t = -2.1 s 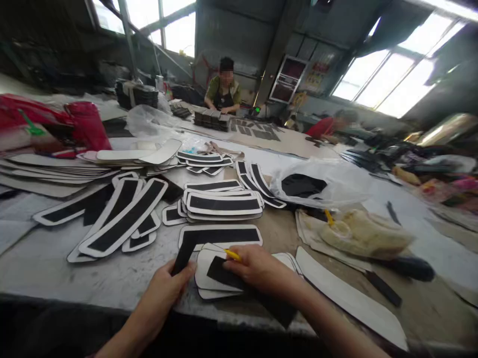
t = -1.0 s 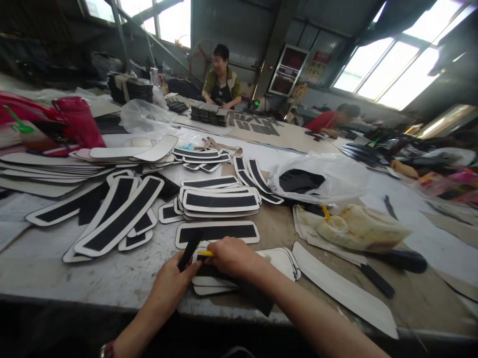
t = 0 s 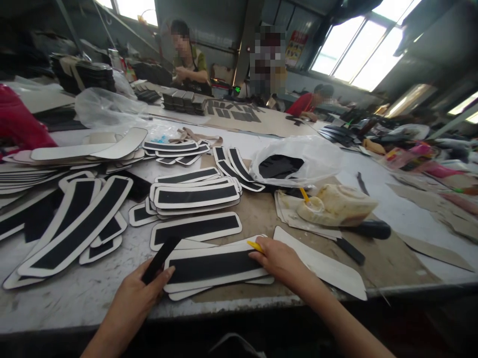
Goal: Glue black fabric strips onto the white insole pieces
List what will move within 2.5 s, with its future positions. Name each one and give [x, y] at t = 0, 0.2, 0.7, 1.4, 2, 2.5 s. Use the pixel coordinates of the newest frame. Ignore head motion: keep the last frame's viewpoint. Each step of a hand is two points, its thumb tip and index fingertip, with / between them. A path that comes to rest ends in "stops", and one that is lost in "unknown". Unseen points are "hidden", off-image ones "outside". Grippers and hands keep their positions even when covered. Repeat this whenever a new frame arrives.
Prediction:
yellow-handled glue brush: [257, 247] [256, 247] [256, 246] [265, 242] [303, 260] [316, 279]
bunch of black fabric strips: [160, 260] [159, 259] [164, 260] [151, 261] [137, 272] [122, 284]
black fabric strip: [214, 266] [216, 266] [216, 265] [213, 264] [208, 271] [216, 277]
white insole piece: [216, 266] [216, 266] [219, 267] [215, 267] [210, 276] [216, 283]
right hand: [254, 254]/[258, 253] [254, 254]/[257, 252] [253, 256]/[256, 253] [259, 251]/[264, 248] [274, 255]/[275, 259] [286, 267]/[279, 264]

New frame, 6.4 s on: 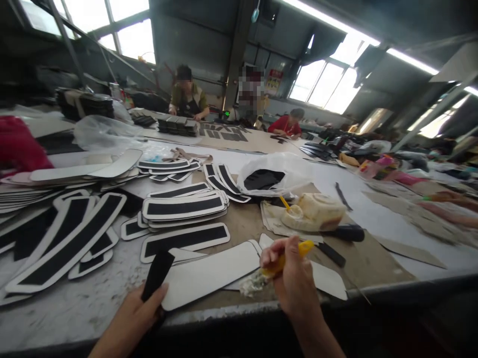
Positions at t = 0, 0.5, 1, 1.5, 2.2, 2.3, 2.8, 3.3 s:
yellow-handled glue brush: [276, 266] [199, 263] [246, 247] [256, 245] [216, 253] [214, 254] [206, 305] [243, 311]
bunch of black fabric strips: [157, 278] [154, 282] [152, 282] [147, 281] [128, 283] [130, 282] [166, 298] [180, 315]
left hand: [169, 282]/[158, 304] [166, 288]/[160, 303] [164, 285]/[158, 306] [160, 285]/[156, 309] [142, 284]/[144, 300] [139, 284]/[144, 302] [173, 305]/[180, 323] [189, 324]/[190, 343]
right hand: [296, 237]/[277, 251] [219, 227]/[208, 249] [249, 226]/[245, 244] [244, 232]/[244, 248] unknown

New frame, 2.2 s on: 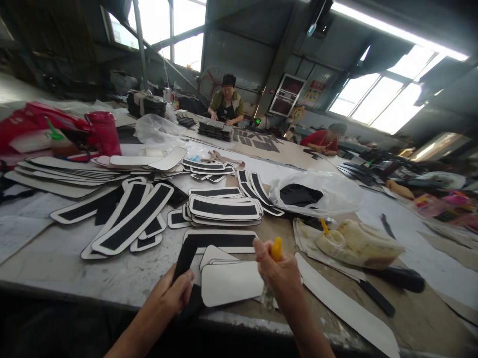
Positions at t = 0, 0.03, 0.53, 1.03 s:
yellow-handled glue brush: [269, 262] [267, 262] [256, 310] [289, 328]
bunch of black fabric strips: [184, 266] [187, 266] [219, 291] [226, 310]
left hand: [197, 271]/[195, 286] [196, 271]/[196, 288] [228, 300]/[226, 318] [238, 322]/[232, 341]

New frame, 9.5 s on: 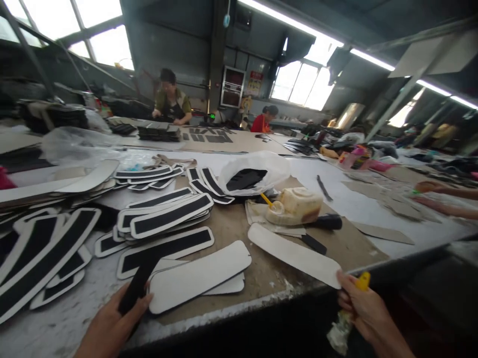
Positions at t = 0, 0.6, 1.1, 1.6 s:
yellow-handled glue brush: [350, 308] [268, 263] [211, 309] [255, 293]
bunch of black fabric strips: [139, 282] [94, 306] [173, 330] [188, 295]
white insole piece: [295, 256] [208, 270] [177, 277] [177, 277]
left hand: [148, 292]/[144, 286] [107, 294]/[118, 309] unknown
right hand: [334, 272]/[342, 281] [248, 258]/[252, 272] [188, 311]/[195, 312] [233, 278]/[242, 296]

